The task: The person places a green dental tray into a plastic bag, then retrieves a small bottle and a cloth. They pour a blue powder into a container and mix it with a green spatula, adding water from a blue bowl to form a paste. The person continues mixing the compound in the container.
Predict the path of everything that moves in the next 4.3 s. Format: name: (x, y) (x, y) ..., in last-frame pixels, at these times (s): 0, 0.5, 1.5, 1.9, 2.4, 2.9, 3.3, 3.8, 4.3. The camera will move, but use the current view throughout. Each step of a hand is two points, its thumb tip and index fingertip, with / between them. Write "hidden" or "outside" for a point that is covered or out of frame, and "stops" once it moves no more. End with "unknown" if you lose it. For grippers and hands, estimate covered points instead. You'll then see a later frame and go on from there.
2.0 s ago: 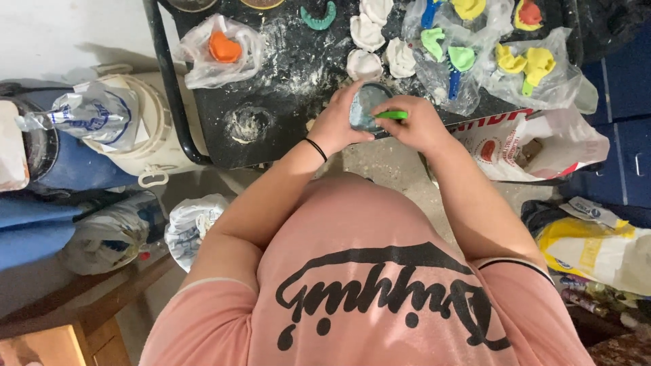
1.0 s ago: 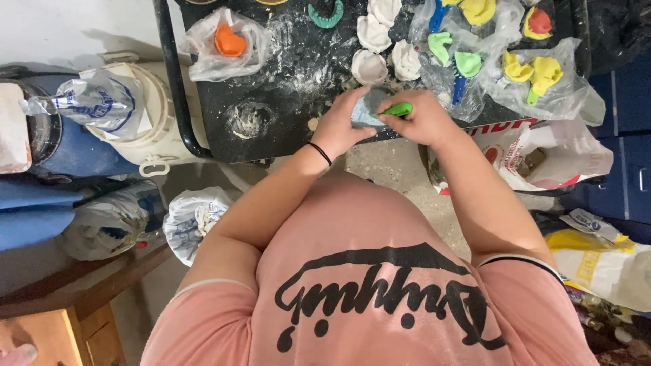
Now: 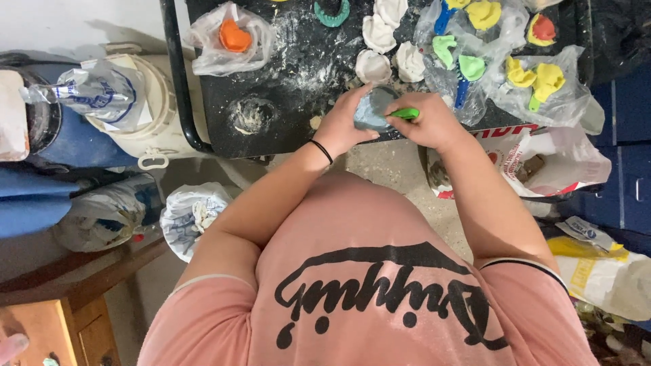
green spatula: (399, 114) (405, 109) (397, 97) (390, 107) (394, 119) (400, 118) (406, 100) (396, 94) (393, 96)
right hand: (386, 118)/(385, 111) (393, 113)/(388, 109) (386, 104)/(381, 98) (376, 117)/(372, 109) (383, 124)/(378, 119) (388, 126)/(386, 120) (392, 108)/(389, 102) (384, 102)/(381, 96) (381, 104)/(377, 99)

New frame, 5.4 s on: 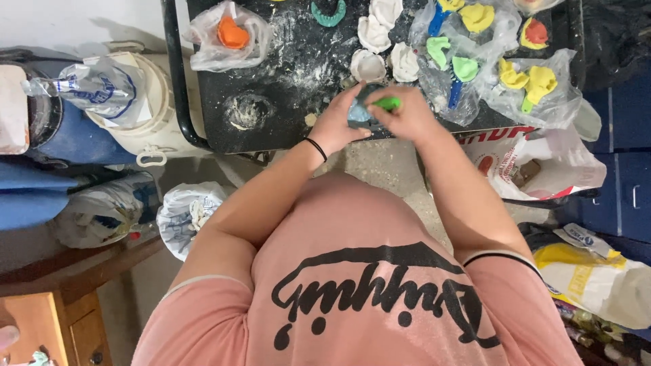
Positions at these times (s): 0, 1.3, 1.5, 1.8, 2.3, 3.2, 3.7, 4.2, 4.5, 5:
small blue-gray mixing bowl: (366, 106) (371, 107) (371, 106) (371, 107) (373, 102) (396, 108) (392, 95) (391, 100) (386, 96) (387, 97)
green spatula: (381, 104) (401, 96) (393, 116) (390, 90) (411, 97) (405, 82) (422, 87) (410, 87) (393, 96) (401, 87)
left hand: (371, 129)/(362, 82) (372, 130)/(361, 84) (371, 129)/(362, 84) (371, 130)/(362, 84) (374, 130)/(356, 73) (376, 82)/(399, 80) (366, 71)/(392, 67) (371, 69)/(392, 68) (365, 68)/(384, 67) (362, 76)/(387, 73)
right hand: (368, 111)/(365, 105) (387, 102)/(382, 99) (380, 121)/(376, 116) (378, 97)/(378, 90) (429, 86)/(422, 83) (447, 70)/(432, 73) (466, 94)/(453, 90) (430, 84)/(441, 96) (409, 93)/(418, 107) (408, 89)/(431, 100)

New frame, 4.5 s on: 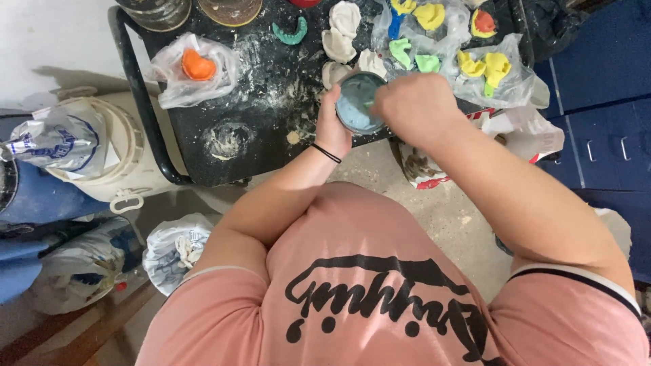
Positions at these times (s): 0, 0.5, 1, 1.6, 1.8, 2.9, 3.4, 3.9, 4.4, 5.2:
small blue-gray mixing bowl: (362, 102) (363, 103) (362, 103) (368, 109) (371, 111) (373, 105) (377, 109) (372, 107) (376, 108) (381, 109)
green spatula: (372, 104) (377, 93) (386, 111) (388, 97) (378, 111) (396, 104) (388, 99) (381, 118) (394, 105) (396, 93)
left hand: (338, 80)/(354, 74) (337, 87)/(359, 80) (334, 86)/(354, 77) (342, 87)/(361, 87) (346, 84)/(365, 88) (348, 82)/(367, 89) (359, 83)/(376, 92) (351, 80)/(368, 88) (356, 78)/(371, 89) (363, 81)/(374, 97)
right hand: (387, 99)/(398, 110) (383, 93)/(407, 100) (421, 113)/(419, 118) (407, 94)/(413, 104) (405, 98)/(406, 114) (422, 98)/(425, 117) (414, 89)/(415, 107) (410, 113)/(410, 127) (426, 97)/(427, 112) (419, 90)/(422, 106)

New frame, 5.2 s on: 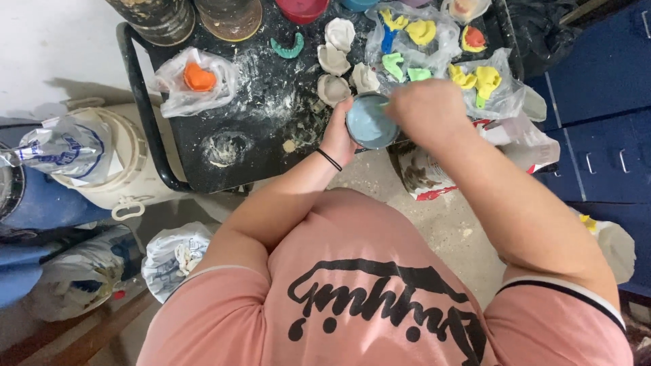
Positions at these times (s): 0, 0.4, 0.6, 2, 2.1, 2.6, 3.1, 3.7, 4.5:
small blue-gray mixing bowl: (373, 120) (367, 119) (373, 121) (372, 120) (374, 123) (370, 119) (372, 121) (366, 114) (358, 118)
green spatula: (387, 105) (379, 128) (389, 107) (379, 128) (391, 111) (377, 131) (399, 122) (412, 128) (419, 133)
left hand: (355, 93)/(367, 109) (350, 90)/(364, 102) (354, 95)/(372, 106) (352, 95)/(367, 103) (356, 97)/(371, 106) (351, 93)/(364, 103) (353, 94)/(365, 102) (339, 84)/(360, 87) (333, 93)/(349, 92)
right hand: (408, 102)/(412, 117) (406, 121)/(408, 136) (411, 104)/(415, 117) (399, 127)/(402, 139) (405, 108)/(414, 116) (397, 130)/(398, 141) (409, 127)/(421, 128) (433, 135)/(424, 128) (435, 142)/(430, 149)

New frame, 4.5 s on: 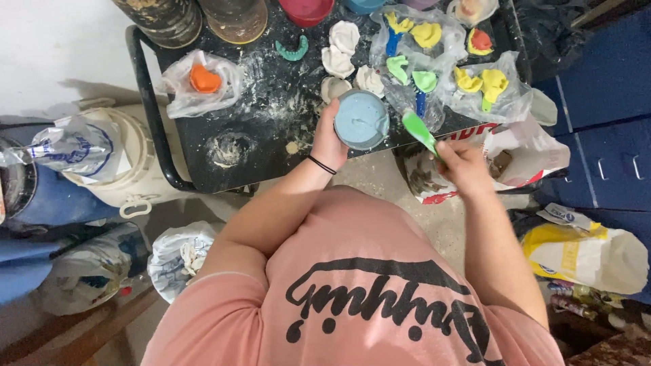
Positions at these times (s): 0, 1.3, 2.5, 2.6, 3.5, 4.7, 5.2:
green spatula: (423, 135) (416, 112) (417, 109) (419, 111) (421, 109) (425, 108) (422, 124)
tall brownish jar of blue powder: (235, 17) (235, 17) (235, 17) (235, 17) (235, 17) (235, 17) outside
left hand: (336, 95)/(353, 94) (346, 135)/(339, 116) (346, 132)/(342, 116) (347, 132)/(343, 116) (349, 131)/(343, 114) (339, 120)/(330, 108) (235, 0)/outside
right hand: (440, 144)/(434, 152) (387, 132)/(395, 133) (386, 130)/(393, 129) (387, 129)/(395, 130) (389, 128)/(396, 128) (395, 126)/(399, 127) (402, 141)/(412, 151)

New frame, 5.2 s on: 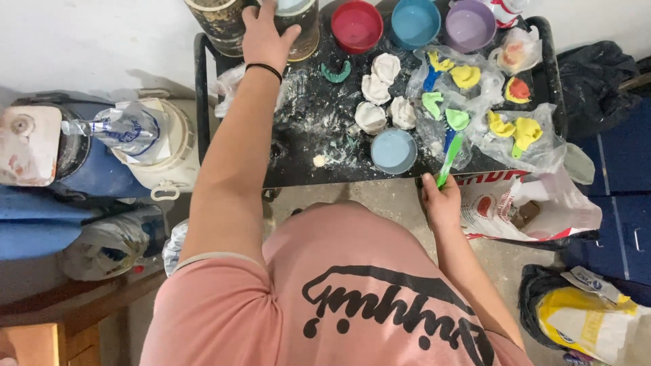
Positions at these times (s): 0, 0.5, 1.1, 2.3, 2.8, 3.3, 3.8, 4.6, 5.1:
green spatula: (449, 162) (456, 167) (399, 151) (389, 147) (389, 146) (424, 154) (429, 165) (426, 160) (415, 166)
tall brownish jar of blue powder: (293, 22) (284, 53) (329, 145) (341, 144) (340, 143) (338, 140) (312, 125) (302, 42) (296, 46)
left hand: (294, 26)/(275, 4) (291, 79)/(264, 70) (321, 178)/(313, 153) (344, 179)/(339, 155) (344, 178)/(339, 155) (337, 176)/(328, 154) (310, 152)/(285, 137) (304, 22)/outside (388, 182)/(389, 129)
right hand: (426, 175)/(434, 186) (453, 189)/(453, 191) (413, 156)/(415, 147) (406, 141)/(403, 141) (408, 141)/(405, 141) (454, 153)/(447, 154) (439, 172)/(440, 164) (434, 164)/(434, 159) (410, 169)/(410, 160)

